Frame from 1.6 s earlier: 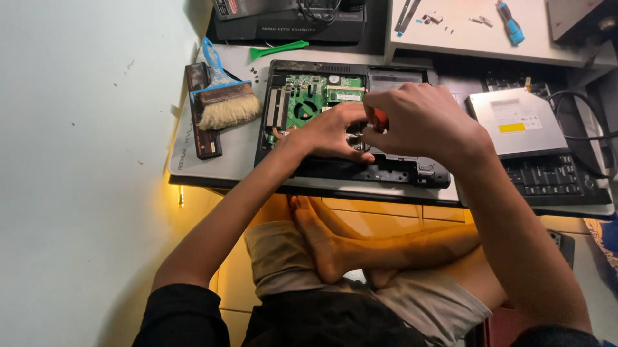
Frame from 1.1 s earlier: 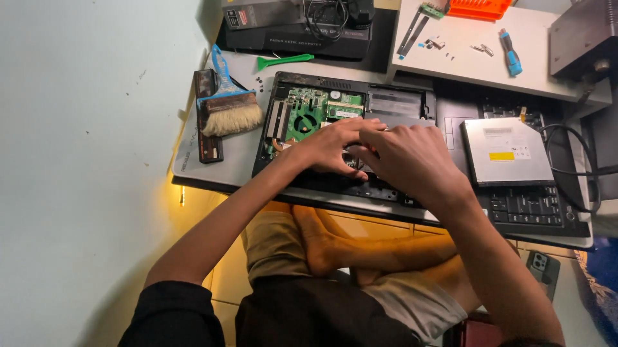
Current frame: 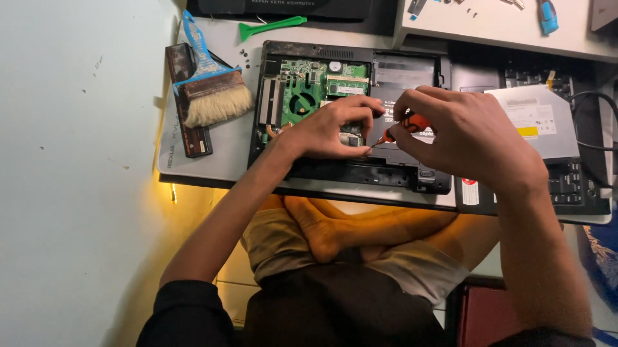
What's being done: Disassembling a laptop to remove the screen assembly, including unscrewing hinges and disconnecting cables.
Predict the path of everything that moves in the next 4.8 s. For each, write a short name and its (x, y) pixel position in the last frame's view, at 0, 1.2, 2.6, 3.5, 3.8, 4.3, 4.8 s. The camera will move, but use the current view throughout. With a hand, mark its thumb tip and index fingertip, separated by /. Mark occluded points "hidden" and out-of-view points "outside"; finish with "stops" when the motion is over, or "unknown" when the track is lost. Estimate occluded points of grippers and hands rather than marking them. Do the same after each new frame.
orange and black screwdriver: (404, 128) (395, 81) (406, 88) stops
small black plastic cover strip: hidden hidden (383, 158) (358, 145) (252, 83) (238, 65) (253, 78)
left hand: (366, 153)/(358, 141) (243, 57)/(243, 48) (408, 166)/(413, 162) (358, 147)/(378, 131) (262, 95)/(260, 74) (226, 54)/(222, 40) (236, 74)/(229, 60)
right hand: (398, 129)/(409, 121) (399, 77)/(402, 74) (410, 84)/(413, 82) (407, 85)/(411, 83) (408, 83)/(414, 79) (414, 75)/(420, 76) (410, 79)/(417, 82)

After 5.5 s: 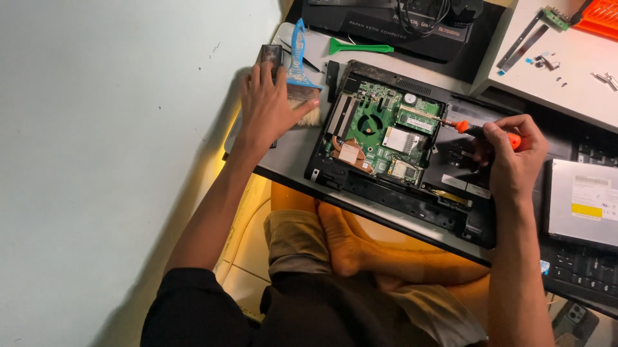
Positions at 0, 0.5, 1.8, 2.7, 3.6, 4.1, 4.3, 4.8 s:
orange and black screwdriver: (481, 133) (527, 147) outside (414, 159) (290, 121) (284, 122) stops
blue-handled paintbrush: (298, 89) (406, 85) outside hidden hidden hidden hidden hidden
long black laptop battery: (268, 82) (268, 82) (268, 82) (260, 104) (262, 110) (259, 109) (251, 106) (270, 95)
black tweezers: (307, 61) (307, 61) (307, 61) (307, 61) (307, 61) (296, 54) (364, 60) hidden
left hand: (318, 99)/(279, 69) (404, 111)/(374, 65) (576, 239)/(590, 239) (275, 137)/(247, 111) (257, 139)/(249, 122) (254, 142)/(241, 122) (258, 144)/(247, 126) (473, 135)/(474, 130)
right hand: (488, 127)/(495, 130) (530, 136)/(523, 143) outside (409, 175)/(411, 145) (284, 119)/(298, 108) (298, 58)/(299, 52) (349, 70)/(353, 64) (464, 178)/(461, 172)

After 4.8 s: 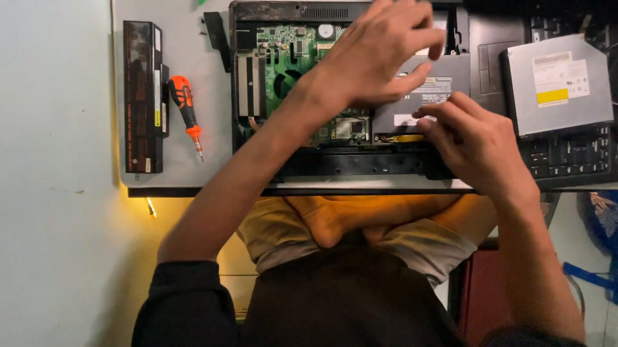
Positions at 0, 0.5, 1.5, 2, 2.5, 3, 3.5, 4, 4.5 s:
left hand: (426, 61)/(426, 54) (426, 67)/(415, 46) (426, 71)/(419, 46) (424, 70)/(418, 51) (422, 73)/(416, 53) (422, 74)/(415, 54) (421, 76)/(415, 57) stops
right hand: (428, 119)/(422, 112) (407, 146)/(398, 128) (390, 150)/(389, 133) (405, 142)/(398, 132) (401, 139)/(398, 133) (402, 143)/(398, 136) (443, 148)/(446, 129) (450, 149)/(444, 140) (449, 143)/(443, 142)

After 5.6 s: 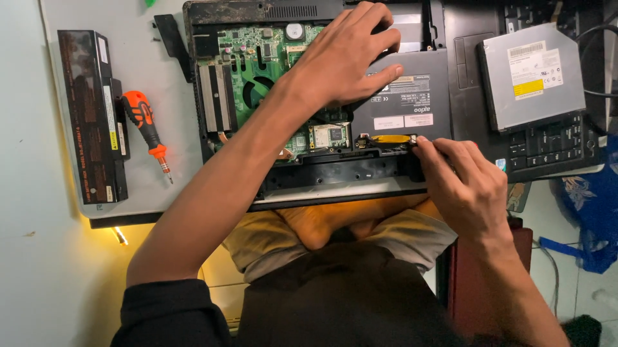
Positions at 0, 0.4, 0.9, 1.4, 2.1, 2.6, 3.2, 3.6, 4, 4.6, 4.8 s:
black tweezers: hidden hidden hidden (429, 139) (443, 53) (445, 49) (488, 21) outside outside (468, 74) (473, 74)
short yellow ribbon cable: (390, 139) (391, 139) (390, 138) (399, 125) (418, 18) (435, 31) (467, 11) outside outside stops
left hand: (397, 65)/(388, 48) (399, 63)/(388, 47) (397, 62)/(386, 46) (400, 59)/(389, 43) (426, 36)/(410, 45) (433, 61)/(410, 68) (401, 27)/(384, 36) (401, 41)/(389, 35) (398, 39)/(387, 34) (406, 36)/(385, 41) (407, 47)/(385, 38)
right hand: (425, 149)/(421, 137) (428, 144)/(421, 137) (426, 142)/(420, 135) (428, 138)/(430, 131) (448, 61)/(441, 54) (452, 55)/(446, 45) (485, 28)/(485, 18) outside outside (452, 73)/(463, 56) (458, 73)/(465, 58)

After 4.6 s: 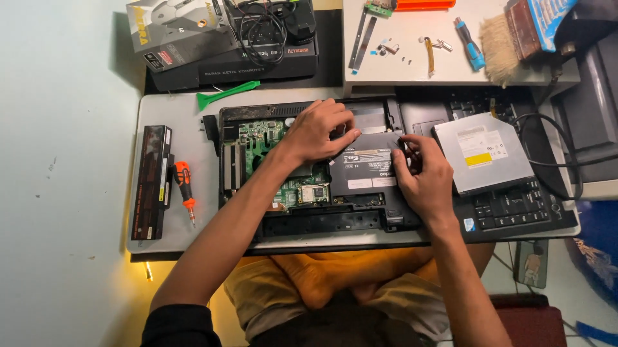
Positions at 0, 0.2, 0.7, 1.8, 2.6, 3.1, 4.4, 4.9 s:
black tweezers: (408, 149) (410, 149) (403, 145) (394, 134) hidden hidden hidden hidden
black Axioo laptop: (315, 168) (315, 168) (315, 168) (299, 157) (287, 132) (314, 203) (305, 167) (304, 165)
left hand: (358, 129)/(345, 132) (360, 135)/(344, 130) (343, 218)/(345, 180) (228, 167)/(203, 155) (191, 175)/(163, 164) (206, 248)/(170, 217) (223, 212)/(237, 179) (200, 236)/(216, 197)
right hand: (395, 149)/(401, 138) (398, 149)/(402, 139) (395, 151)/(400, 134) (369, 139)/(392, 123) (395, 134)/(432, 119) (445, 215)/(454, 168) (382, 234)/(377, 201) (385, 220)/(379, 189)

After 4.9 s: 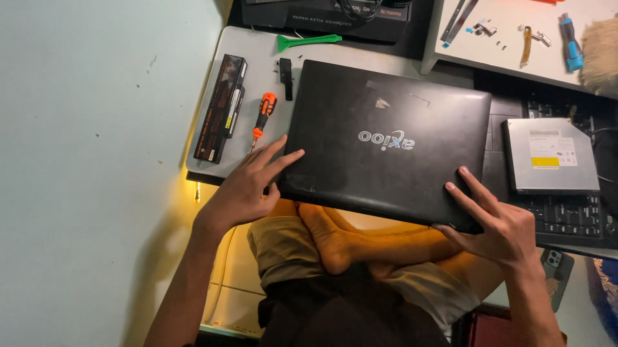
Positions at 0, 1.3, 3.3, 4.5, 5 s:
orange and black screwdriver: (263, 118) (263, 118) (263, 118) (315, 135) (439, 81)
black Axioo laptop: (386, 143) (386, 137) (383, 127) (399, 136) (399, 136)
left hand: (270, 187)/(299, 151) (351, 194)/(331, 160) (409, 198)/(402, 152) (309, 143)/(313, 123) (423, 88)/(431, 77)
right hand: (444, 219)/(450, 185) (486, 197)/(491, 165) (613, 27)/(603, 16) (349, 125)/(328, 122) (500, 107)/(496, 105)

